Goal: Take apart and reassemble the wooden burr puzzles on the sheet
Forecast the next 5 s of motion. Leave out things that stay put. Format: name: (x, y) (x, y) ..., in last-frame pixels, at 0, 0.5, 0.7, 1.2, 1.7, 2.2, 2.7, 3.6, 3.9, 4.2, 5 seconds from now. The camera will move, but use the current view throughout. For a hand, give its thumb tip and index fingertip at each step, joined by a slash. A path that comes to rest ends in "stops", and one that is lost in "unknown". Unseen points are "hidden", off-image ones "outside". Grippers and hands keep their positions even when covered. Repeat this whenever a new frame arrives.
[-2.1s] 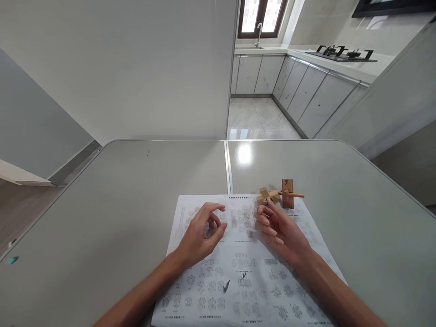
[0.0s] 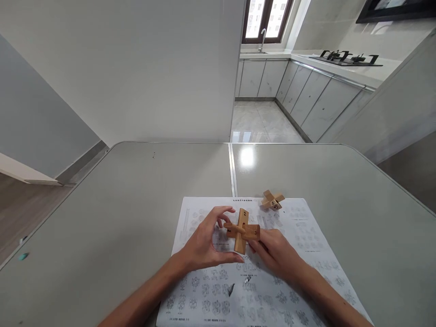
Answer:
flat-slat wooden burr puzzle: (242, 231) (238, 238) (238, 239) (237, 237) stops
left hand: (245, 264)/(236, 211) (245, 273)/(242, 216) (245, 275)/(240, 217) (244, 273)/(240, 217) (245, 268)/(238, 214) (244, 270)/(237, 216) (244, 266)/(239, 214) (245, 267)/(237, 214) (244, 266)/(237, 214) (243, 261)/(240, 216) (242, 261)/(238, 214)
right hand: (250, 238)/(254, 252) (246, 244)/(245, 253) (246, 243)/(247, 253) (247, 240)/(249, 251) (248, 239)/(250, 251) (249, 239)/(250, 250) (251, 233)/(247, 239) (247, 236)/(248, 243) (249, 237)/(243, 230) (248, 242)/(242, 224) (248, 242)/(244, 228)

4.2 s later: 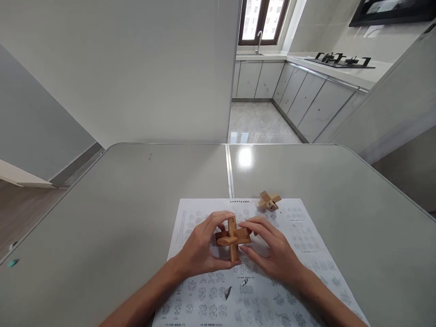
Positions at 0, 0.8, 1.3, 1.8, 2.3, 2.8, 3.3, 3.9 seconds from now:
flat-slat wooden burr puzzle: (233, 239) (233, 239) (230, 235) (229, 234) (227, 230) (227, 231) (205, 218) (204, 208)
left hand: (240, 265)/(236, 218) (239, 265)/(234, 217) (240, 265)/(231, 213) (239, 260)/(229, 211) (237, 252)/(234, 217) (232, 241)/(231, 221) (219, 214)/(219, 205) (215, 208)/(222, 206)
right hand: (245, 244)/(239, 227) (245, 244)/(241, 231) (243, 243)/(236, 245) (243, 244)/(235, 245) (241, 248)/(235, 251) (242, 247)/(238, 252) (244, 240)/(239, 242) (244, 236)/(237, 234)

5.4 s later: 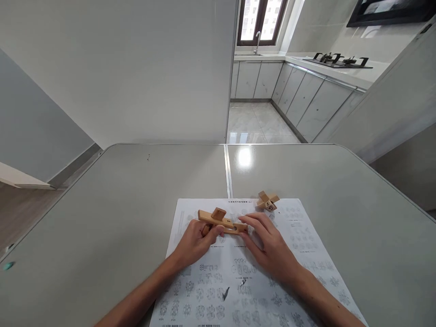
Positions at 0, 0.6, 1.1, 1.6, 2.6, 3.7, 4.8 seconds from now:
flat-slat wooden burr puzzle: (216, 219) (229, 241) (231, 254) (234, 253) (234, 252) (235, 244) (231, 245)
notched wooden slat: (233, 228) (231, 228) (231, 228) (231, 228) (231, 228) (231, 228) (232, 239)
slotted wooden slat: hidden hidden hidden hidden (248, 260) (237, 219) (234, 229)
left hand: (224, 225)/(220, 240) (235, 253)/(221, 259) (240, 275)/(225, 264) (240, 269)/(226, 262) (235, 255)/(220, 264) (230, 242)/(229, 242) (240, 272)/(240, 225)
right hand: (246, 233)/(238, 220) (239, 251)/(228, 233) (233, 268)/(227, 249) (235, 267)/(229, 252) (250, 266)/(239, 253) (252, 223)/(240, 215) (246, 232)/(234, 221)

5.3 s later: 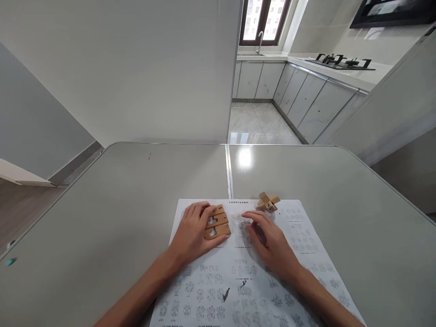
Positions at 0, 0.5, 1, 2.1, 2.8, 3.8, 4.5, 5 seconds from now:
flat-slat wooden burr puzzle: (217, 224) (199, 208) (193, 210) stops
notched wooden slat: (217, 220) (198, 204) (192, 208) stops
slotted wooden slat: (217, 211) (194, 197) (187, 201) stops
numbered block wooden burr puzzle: (268, 203) (268, 203) (268, 203) (269, 201) (254, 206) (230, 237) (229, 242) (230, 244)
left hand: (224, 235)/(219, 210) (207, 212)/(194, 194) (214, 224)/(215, 225) (214, 225)/(216, 230) (217, 228)/(218, 231) (238, 265)/(230, 227) (238, 268)/(229, 234) (236, 269)/(230, 242)
right hand: (250, 227)/(242, 217) (249, 228)/(240, 222) (255, 218)/(255, 206) (263, 208)/(264, 200) (260, 212)/(255, 215) (241, 244)/(238, 239) (244, 249)/(238, 243) (244, 252)/(235, 243)

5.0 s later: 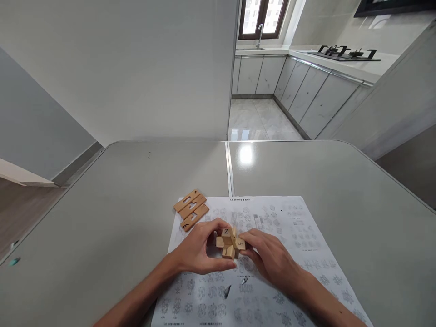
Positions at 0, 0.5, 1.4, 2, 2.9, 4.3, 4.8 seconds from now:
numbered block wooden burr puzzle: (230, 243) (230, 243) (231, 246) (232, 248) (233, 235) (236, 235) (232, 224)
left hand: (237, 267)/(231, 240) (236, 266)/(231, 243) (239, 269)/(229, 242) (242, 277)/(231, 246) (237, 251)/(236, 224) (232, 237)/(228, 231) (221, 218)/(219, 222)
right hand: (245, 250)/(236, 241) (242, 251)/(237, 238) (236, 255)/(231, 235) (237, 258)/(232, 242) (242, 255)/(237, 214) (240, 254)/(239, 226) (243, 235)/(243, 212)

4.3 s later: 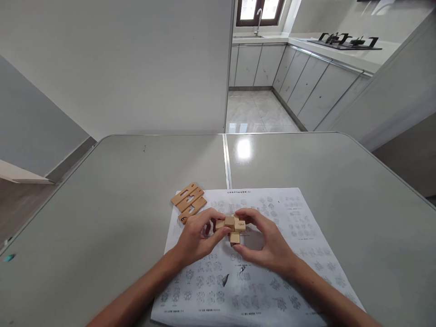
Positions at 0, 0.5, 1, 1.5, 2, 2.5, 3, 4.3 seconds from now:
numbered block wooden burr puzzle: (232, 227) (228, 216) (230, 223) (235, 221) (234, 213) (231, 212) (227, 215) (200, 217)
left hand: (229, 229)/(225, 223) (218, 210)/(215, 215) (226, 218)/(222, 221) (222, 214)/(221, 206) (226, 221)/(220, 208) (238, 242)/(239, 202) (237, 235)/(235, 209) (196, 231)/(212, 208)
right hand: (236, 245)/(236, 217) (239, 227)/(240, 204) (234, 241)/(233, 207) (242, 233)/(239, 212) (247, 227)/(248, 209) (239, 226)/(237, 203) (250, 224)/(240, 201) (248, 220)/(239, 204)

